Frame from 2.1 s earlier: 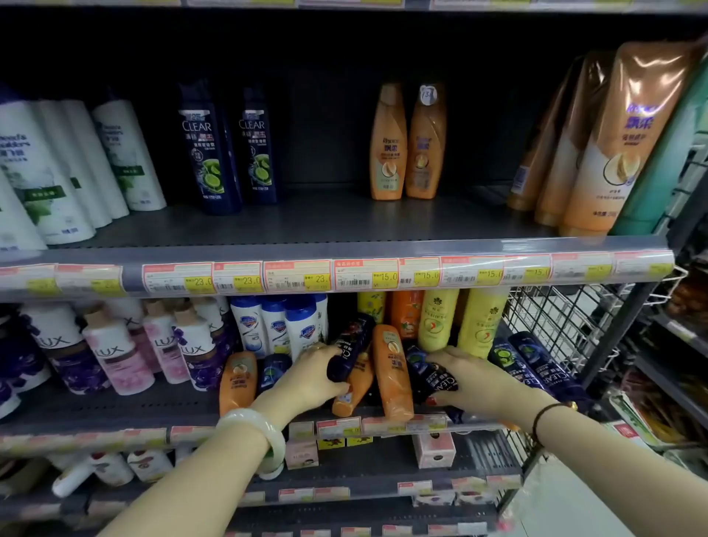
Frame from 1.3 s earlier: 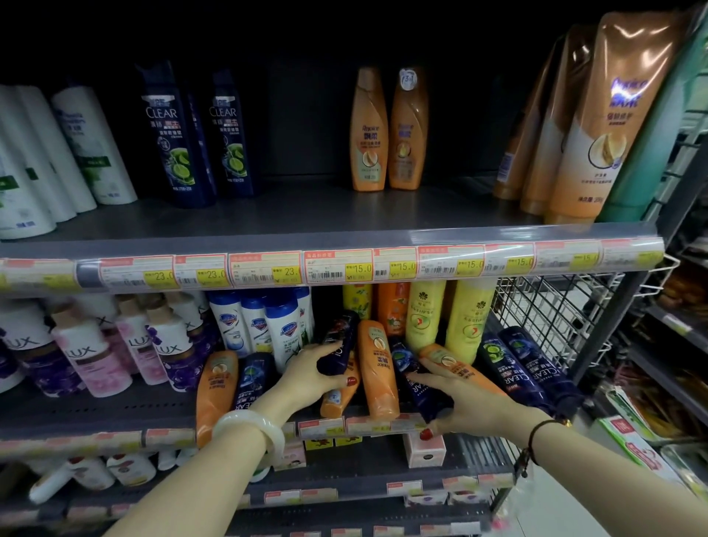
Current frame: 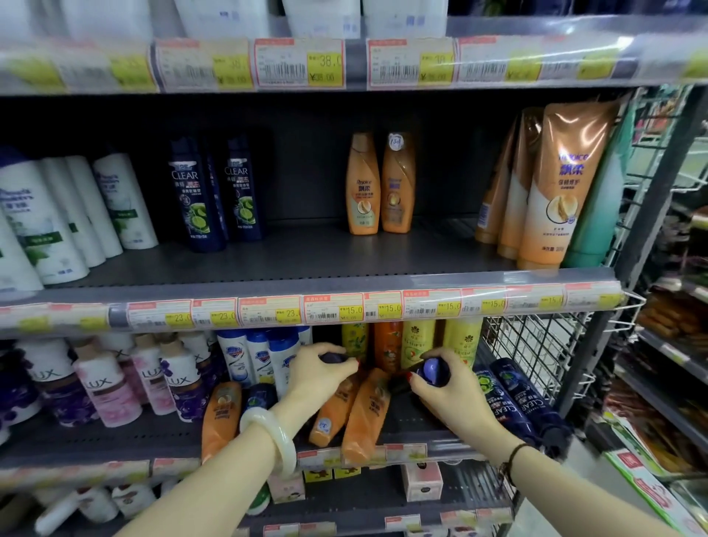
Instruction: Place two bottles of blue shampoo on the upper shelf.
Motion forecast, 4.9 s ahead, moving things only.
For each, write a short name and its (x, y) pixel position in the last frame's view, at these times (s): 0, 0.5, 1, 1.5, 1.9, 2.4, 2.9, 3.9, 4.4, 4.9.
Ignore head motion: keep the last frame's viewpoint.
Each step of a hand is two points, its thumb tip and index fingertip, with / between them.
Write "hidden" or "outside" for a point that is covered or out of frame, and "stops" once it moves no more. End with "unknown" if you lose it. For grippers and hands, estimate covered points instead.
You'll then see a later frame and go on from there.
dark blue Clear shampoo bottle, red graphic: (334, 361) (351, 390) (322, 302) (283, 185) (272, 181) (269, 190) (282, 190) (309, 209) (257, 216) (193, 206)
dark blue Clear shampoo bottle, blue graphic: (429, 374) (401, 422) (364, 375) (303, 223) (319, 197) (338, 185) (339, 194) (366, 207) (302, 209) (240, 207)
left hand: (356, 360)/(349, 348) (387, 387)/(369, 386) (348, 265)/(320, 270) (269, 115)/(267, 94) (283, 142)/(264, 113) (285, 161)/(275, 125) (315, 162)/(300, 114) (320, 210)/(314, 177) (259, 221)/(255, 193) (190, 208)/(194, 182)
right hand: (409, 377)/(421, 363) (401, 396)/(414, 392) (398, 298)/(404, 269) (342, 109)/(339, 94) (342, 143)/(340, 97) (351, 145)/(349, 96) (336, 143)/(347, 105) (368, 220)/(356, 193) (303, 220)/(303, 191) (243, 212)/(248, 195)

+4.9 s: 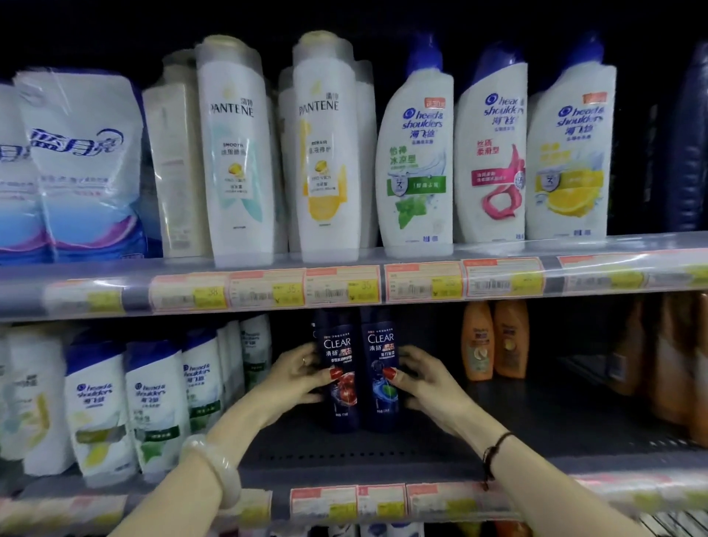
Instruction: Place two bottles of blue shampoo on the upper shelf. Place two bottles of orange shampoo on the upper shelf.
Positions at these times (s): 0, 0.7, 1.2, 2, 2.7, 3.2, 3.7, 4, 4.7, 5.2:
dark blue Clear shampoo bottle, red graphic: (338, 369) (325, 364) stops
dark blue Clear shampoo bottle, blue graphic: (381, 368) (366, 361) stops
left hand: (337, 371)/(333, 342) (323, 370)/(317, 367) (338, 414)/(334, 401) outside outside outside outside outside outside outside
right hand: (383, 373)/(383, 353) (370, 369)/(369, 354) (398, 399)/(390, 387) outside outside outside outside outside outside outside

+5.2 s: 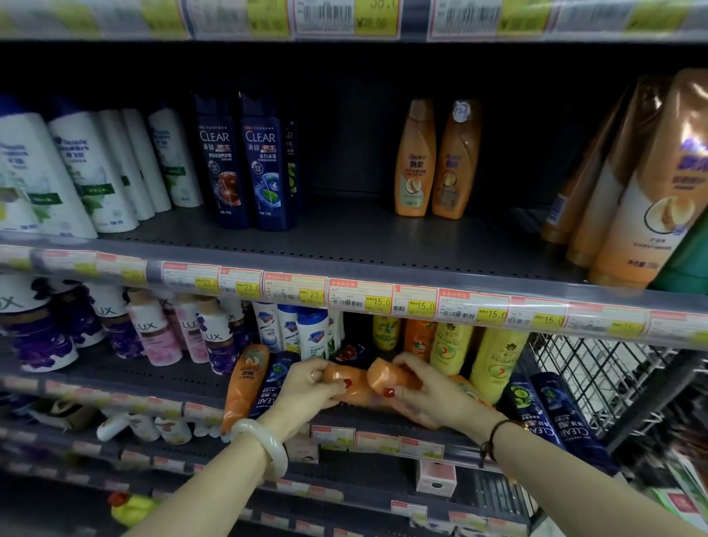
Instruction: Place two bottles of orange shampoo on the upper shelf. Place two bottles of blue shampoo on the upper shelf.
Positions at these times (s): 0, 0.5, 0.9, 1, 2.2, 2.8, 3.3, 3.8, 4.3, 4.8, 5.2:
orange Rejoice shampoo bottle with cap sticker: (352, 385) (341, 412) (324, 335) (328, 294) (421, 193) (420, 186) (417, 176) (417, 174) stops
orange Rejoice shampoo bottle, green label: (398, 389) (391, 407) (378, 342) (389, 301) (485, 194) (478, 188) (464, 173) stops
left hand: (345, 388)/(345, 374) (345, 379)/(351, 358) (337, 271)/(344, 253) (343, 223)/(351, 203) (441, 159)/(442, 137) (425, 207)/(418, 180) (422, 193)/(409, 170) (421, 194)/(394, 176) (367, 253)/(374, 224) (269, 386)/(285, 355) (249, 412)/(263, 382)
right hand: (386, 393)/(387, 370) (385, 380)/(389, 364) (385, 298)/(394, 279) (403, 250)/(410, 238) (477, 170)/(499, 142) (476, 208)/(484, 176) (460, 186)/(469, 162) (465, 208)/(466, 212) (428, 254)/(426, 241) (352, 390)/(354, 363) (335, 428)/(337, 400)

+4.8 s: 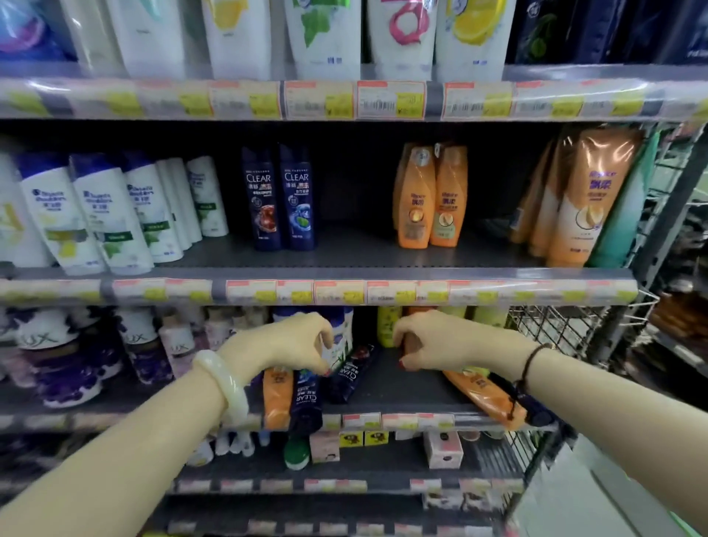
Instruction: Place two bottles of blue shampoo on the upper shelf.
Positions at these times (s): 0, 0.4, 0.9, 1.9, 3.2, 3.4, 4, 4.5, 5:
dark blue Clear shampoo bottle, blue graphic: (306, 399) (306, 399) (307, 393) (319, 395) (326, 399) (337, 399) (343, 377) (335, 341) (270, 226)
dark blue Clear shampoo bottle, red graphic: (348, 373) (348, 373) (352, 375) (358, 386) (358, 375) (360, 376) (372, 381) (373, 347) (332, 247)
left hand: (329, 371)/(332, 347) (300, 403)/(304, 380) (313, 402)/(305, 379) (333, 400)/(314, 384) (331, 384)/(324, 382) (341, 383)/(342, 381) (345, 380)/(344, 370) (333, 322)/(347, 311) (271, 177)/(278, 162)
right hand: (397, 362)/(392, 345) (373, 406)/(369, 385) (348, 384)/(337, 365) (357, 392)/(346, 373) (352, 373)/(351, 355) (353, 376)/(352, 359) (366, 364)/(362, 348) (370, 319)/(358, 298) (324, 192)/(314, 175)

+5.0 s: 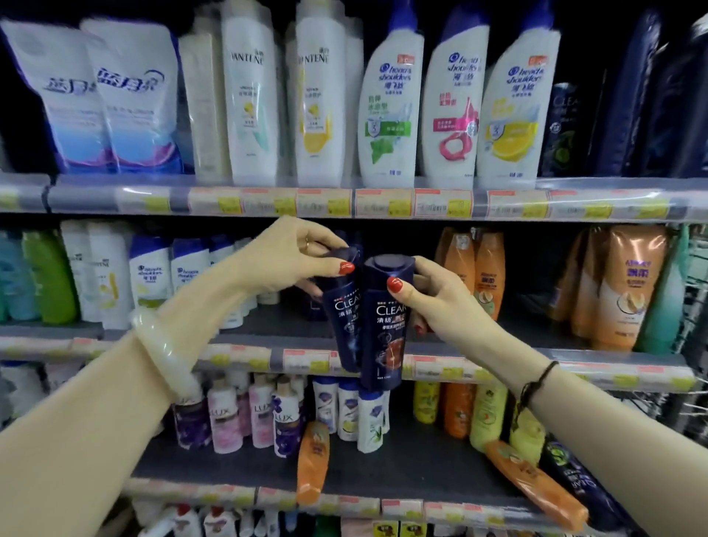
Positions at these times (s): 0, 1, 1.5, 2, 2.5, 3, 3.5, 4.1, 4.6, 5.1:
dark blue Clear shampoo bottle, blue graphic: (344, 308) (304, 281) (306, 284) (314, 286) (314, 283) stops
dark blue Clear shampoo bottle, red graphic: (385, 322) (347, 291) (351, 285) (356, 288) (353, 287) (357, 286) (358, 284) (354, 291) stops
left hand: (345, 266)/(353, 255) (311, 241)/(315, 231) (316, 241)/(319, 222) (320, 288)/(324, 271) (320, 286)/(318, 269) (325, 281)/(318, 264) (320, 284)/(313, 275) (312, 332)/(313, 320) (372, 460)/(373, 434) (421, 483)/(424, 462)
right hand: (390, 280)/(381, 266) (343, 254)/(342, 240) (352, 249)/(351, 238) (344, 297)/(344, 279) (343, 291)/(347, 278) (348, 286)/(358, 277) (347, 289)/(357, 280) (360, 335)/(359, 325) (417, 456)/(412, 431) (490, 501)/(488, 474)

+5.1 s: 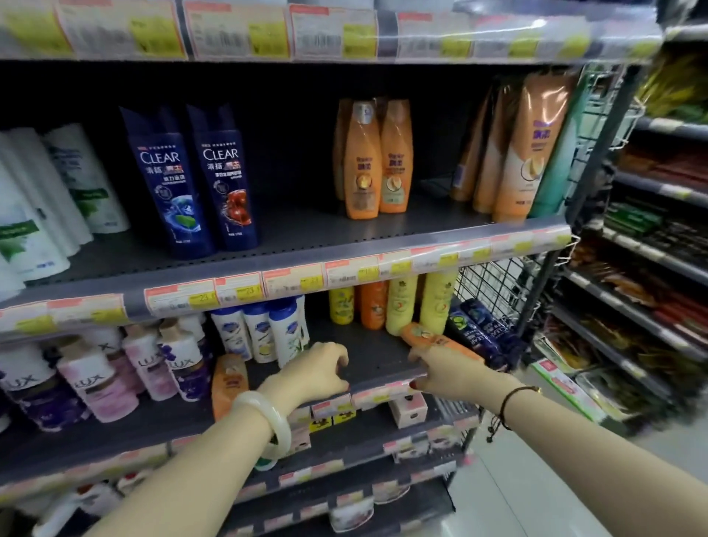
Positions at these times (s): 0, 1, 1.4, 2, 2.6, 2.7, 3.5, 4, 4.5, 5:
dark blue Clear shampoo bottle, lime graphic: (473, 338) (473, 338) (475, 337) (473, 338) (467, 332) (465, 332) (460, 333) (456, 335) stops
dark blue Clear shampoo bottle, blue-green graphic: (492, 328) (492, 328) (493, 327) (493, 327) (493, 331) (492, 332) (487, 334) (489, 332) (478, 331) (474, 326)
left hand: (349, 385)/(350, 365) (513, 358)/(501, 351) (497, 345)/(482, 330) (493, 347)/(464, 327) (475, 328)/(456, 325) (473, 328)/(458, 327) (467, 335)/(455, 326) (461, 339)/(450, 327) (460, 337)/(446, 325) (463, 328)/(458, 326)
right hand: (413, 380)/(409, 357) (520, 349)/(501, 337) (507, 344)/(487, 333) (507, 343)/(487, 330) (497, 337)/(482, 324) (497, 335)/(481, 326) (498, 334)/(488, 325) (492, 342)/(471, 321) (485, 340)/(466, 313) (478, 337)/(460, 312)

